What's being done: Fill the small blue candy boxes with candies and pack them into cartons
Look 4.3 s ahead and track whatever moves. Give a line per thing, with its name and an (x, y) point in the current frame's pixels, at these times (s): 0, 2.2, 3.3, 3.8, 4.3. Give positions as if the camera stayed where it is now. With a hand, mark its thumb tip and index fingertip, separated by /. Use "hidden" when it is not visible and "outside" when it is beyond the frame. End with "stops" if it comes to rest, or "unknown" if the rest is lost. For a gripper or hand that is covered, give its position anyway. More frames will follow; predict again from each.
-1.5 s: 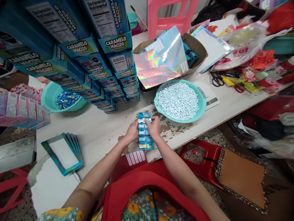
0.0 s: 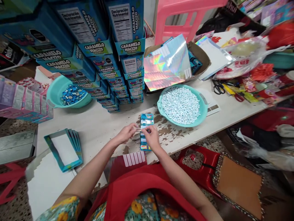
left hand: (138, 130)/(139, 130) (67, 109)/(62, 105) unknown
right hand: (144, 129)/(144, 130) (109, 107)/(107, 104) unknown

